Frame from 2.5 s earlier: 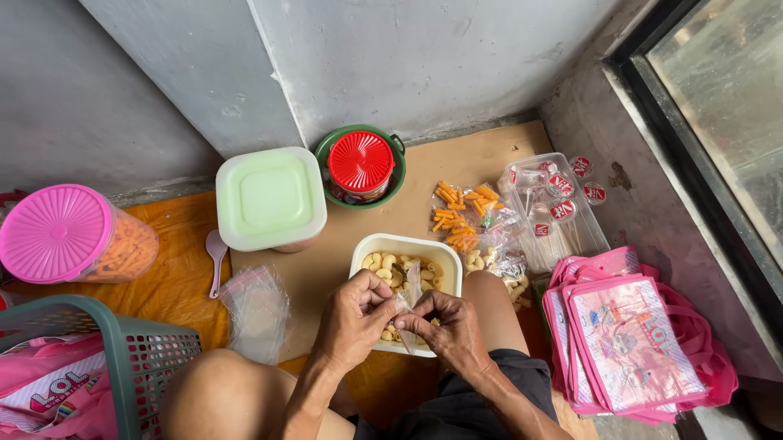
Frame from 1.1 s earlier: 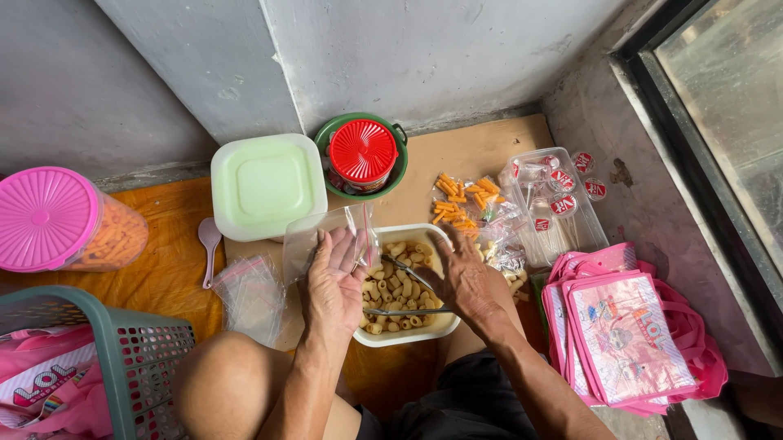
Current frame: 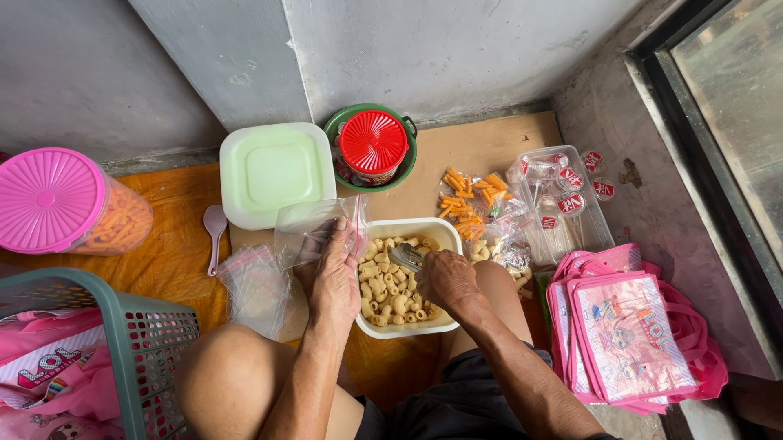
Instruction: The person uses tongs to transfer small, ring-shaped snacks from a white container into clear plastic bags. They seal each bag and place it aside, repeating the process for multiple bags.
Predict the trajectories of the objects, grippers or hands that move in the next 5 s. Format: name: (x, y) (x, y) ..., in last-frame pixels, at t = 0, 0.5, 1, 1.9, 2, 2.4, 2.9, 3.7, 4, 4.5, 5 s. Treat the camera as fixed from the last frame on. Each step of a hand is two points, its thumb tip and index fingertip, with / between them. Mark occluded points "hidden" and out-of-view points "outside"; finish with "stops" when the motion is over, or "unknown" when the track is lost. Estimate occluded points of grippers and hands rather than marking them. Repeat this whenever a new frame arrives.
small clear zip bag: (321, 233) (319, 233) (367, 236) (344, 234) (343, 234) (339, 235) (367, 235) (368, 270) (379, 286) (380, 299) (372, 295)
metal tongs: (412, 258) (421, 258) (440, 265) (444, 256) (441, 258) (441, 260) (455, 268) (441, 271) (443, 295) (434, 307) (424, 313)
left hand: (346, 217)/(339, 221) (341, 218)/(339, 224) (391, 242)/(382, 229) (363, 220)/(363, 230) (364, 221)/(362, 229) (358, 221)/(358, 230) (391, 239)/(388, 232) (364, 266)/(373, 253) (366, 285)/(374, 267) (390, 299)/(382, 273) (360, 288)/(375, 272)
right hand: (423, 281)/(433, 282) (438, 278)/(447, 276) (461, 291)/(453, 277) (457, 283)/(467, 274) (454, 278)/(461, 275) (464, 296)/(469, 280) (471, 294)/(467, 274) (457, 307)/(464, 270) (465, 331)/(462, 284) (449, 332)/(446, 298) (450, 338)/(441, 303)

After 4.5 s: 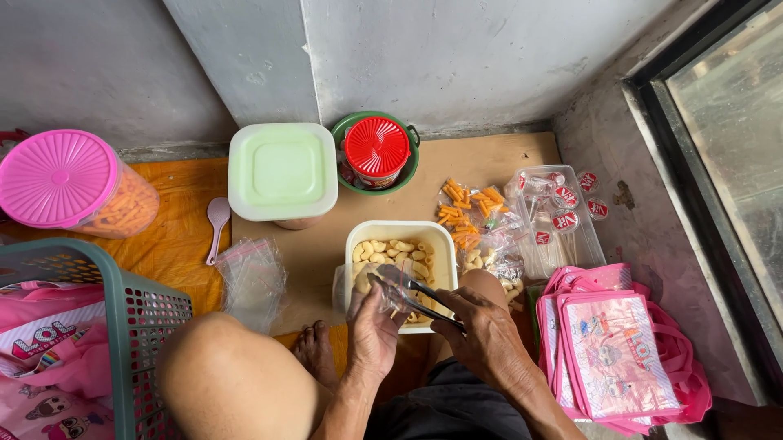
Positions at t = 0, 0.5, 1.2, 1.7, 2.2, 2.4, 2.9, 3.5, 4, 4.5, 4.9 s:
small clear zip bag: (371, 288) (363, 286) (322, 291) (324, 291) (333, 289) (342, 289) (350, 282) (314, 277) (317, 278) (319, 280) (344, 276)
metal tongs: (421, 298) (412, 305) (412, 296) (402, 292) (436, 286) (439, 290) (429, 285) (420, 270) (394, 269) (430, 287) (408, 275)
left hand: (380, 287)/(375, 265) (353, 277)/(368, 265) (332, 273)/(334, 269) (336, 275)/(338, 272) (337, 274)/(343, 275) (344, 272)/(351, 272) (347, 266)/(355, 263) (316, 267)/(319, 263) (320, 265)/(323, 265) (324, 267)/(331, 262) (362, 261)/(358, 256)
right hand: (434, 324)/(434, 292) (436, 331)/(429, 297) (433, 288)/(431, 292) (421, 279)/(420, 287) (461, 310)/(454, 283) (450, 314)/(451, 283) (447, 310)/(446, 279) (447, 288)/(437, 267) (423, 279)/(411, 265) (463, 306)/(454, 274) (433, 298)/(428, 265)

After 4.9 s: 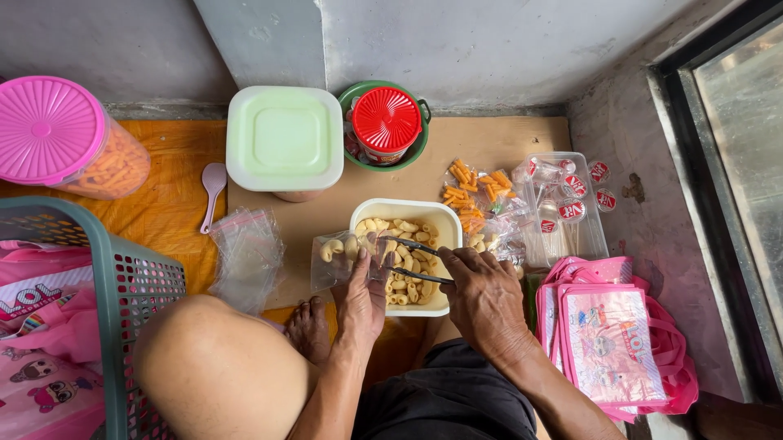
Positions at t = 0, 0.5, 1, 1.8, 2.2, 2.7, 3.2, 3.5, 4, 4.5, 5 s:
small clear zip bag: (350, 258) (320, 250) (311, 251) (333, 252) (364, 258) (363, 249) (362, 253) (355, 253) (397, 263) (399, 264) (399, 272)
metal tongs: (418, 260) (424, 270) (387, 287) (438, 262) (427, 268) (431, 278) (433, 283) (453, 255) (441, 229) (443, 233) (456, 242)
left hand: (370, 244)/(365, 237) (329, 242)/(324, 230) (319, 241)/(309, 232) (343, 243)/(338, 237) (356, 248)/(362, 245) (380, 248)/(368, 222) (357, 245)/(362, 225) (349, 245)/(363, 229) (377, 257)/(396, 247) (379, 258)/(396, 251) (402, 269)/(401, 263)
right hand: (444, 286)/(440, 252) (451, 288)/(444, 270) (406, 305)/(412, 291) (469, 289)/(463, 269) (440, 301)/(443, 267) (441, 306)/(436, 273) (453, 315)/(447, 280) (475, 301)/(472, 264) (417, 273)/(424, 277) (422, 273)/(426, 275) (420, 283)/(425, 282)

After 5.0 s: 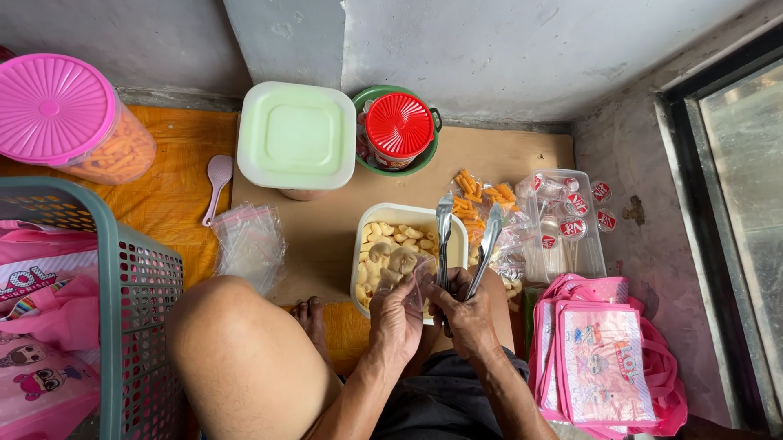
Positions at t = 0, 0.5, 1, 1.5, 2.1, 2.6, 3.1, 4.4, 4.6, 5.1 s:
small clear zip bag: (405, 275) (396, 275) (341, 262) (332, 263) (338, 263) (346, 262) (350, 259) (367, 249) (369, 247) (391, 251)
metal tongs: (465, 249) (462, 246) (447, 279) (417, 272) (416, 269) (470, 275) (473, 276) (444, 286) (446, 285) (502, 265)
left hand: (408, 272)/(408, 266) (386, 258)/(386, 251) (333, 245)/(331, 242) (318, 244)/(323, 242) (325, 240)/(327, 242) (332, 241)/(338, 244) (368, 247)/(359, 245) (399, 258)/(375, 228) (401, 257)/(375, 226) (414, 262)/(393, 231)
right hand: (426, 288)/(432, 287) (428, 289)/(432, 290) (455, 308)/(467, 271) (432, 292)/(441, 286) (435, 285)/(439, 283) (479, 311)/(483, 285) (480, 313)/(486, 283) (455, 315)/(453, 285) (455, 313)/(456, 282) (474, 302)/(476, 272)

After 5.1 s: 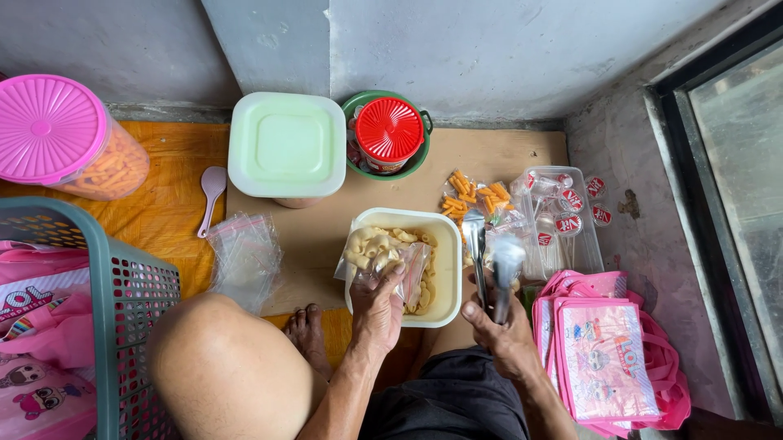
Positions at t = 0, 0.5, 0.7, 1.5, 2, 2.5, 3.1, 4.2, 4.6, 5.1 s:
small clear zip bag: (382, 258) (397, 258) (394, 262) (317, 257) (310, 258) (312, 259) (319, 255) (356, 263) (353, 259) (339, 262)
metal tongs: (492, 268) (449, 246) (440, 250) (437, 262) (388, 282) (386, 287) (419, 281) (434, 285) (434, 279) (435, 258)
left hand: (404, 268)/(384, 237) (428, 275)/(403, 262) (432, 268)/(399, 253) (334, 248)/(328, 245) (327, 244)/(314, 245) (327, 244)/(316, 244) (335, 246)/(322, 250) (363, 255)/(359, 252) (383, 256)/(358, 245) (372, 253)/(339, 242)
right hand: (465, 306)/(468, 276) (415, 285)/(430, 291) (411, 290)/(426, 293) (442, 284)/(460, 255) (411, 297)/(406, 277) (390, 307)/(410, 297) (431, 295)/(438, 289) (451, 307)/(446, 287) (446, 299)/(448, 281) (443, 288)/(461, 264)

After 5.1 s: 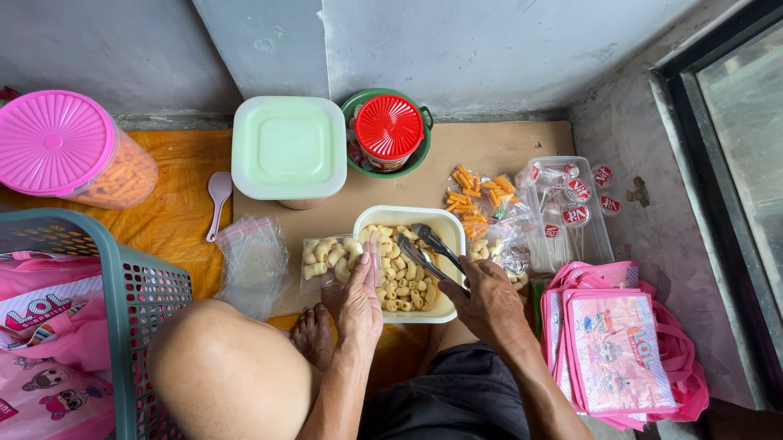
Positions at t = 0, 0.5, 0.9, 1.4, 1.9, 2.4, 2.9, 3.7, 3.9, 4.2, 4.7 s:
small clear zip bag: (339, 262) (371, 260) (466, 279) (457, 314) (462, 318) (460, 318) (460, 321) (458, 316) (462, 320) (460, 324) (455, 318)
left hand: (371, 252)/(338, 242) (410, 258)/(367, 238) (350, 296)/(404, 232) (448, 284)/(441, 263) (460, 294)/(442, 259) (461, 297)/(445, 262) (459, 297)/(445, 267) (464, 301)/(440, 260) (467, 299)/(447, 264) (463, 299)/(447, 272) (453, 295)/(438, 272)
right hand: (442, 284)/(461, 260) (418, 274)/(413, 272) (517, 258)/(509, 243) (486, 285)/(491, 272) (478, 291)/(485, 285) (474, 292)/(482, 289) (470, 295)/(477, 286) (477, 292)/(481, 292) (480, 291)/(483, 290) (480, 293)/(483, 285) (471, 294)/(482, 286)

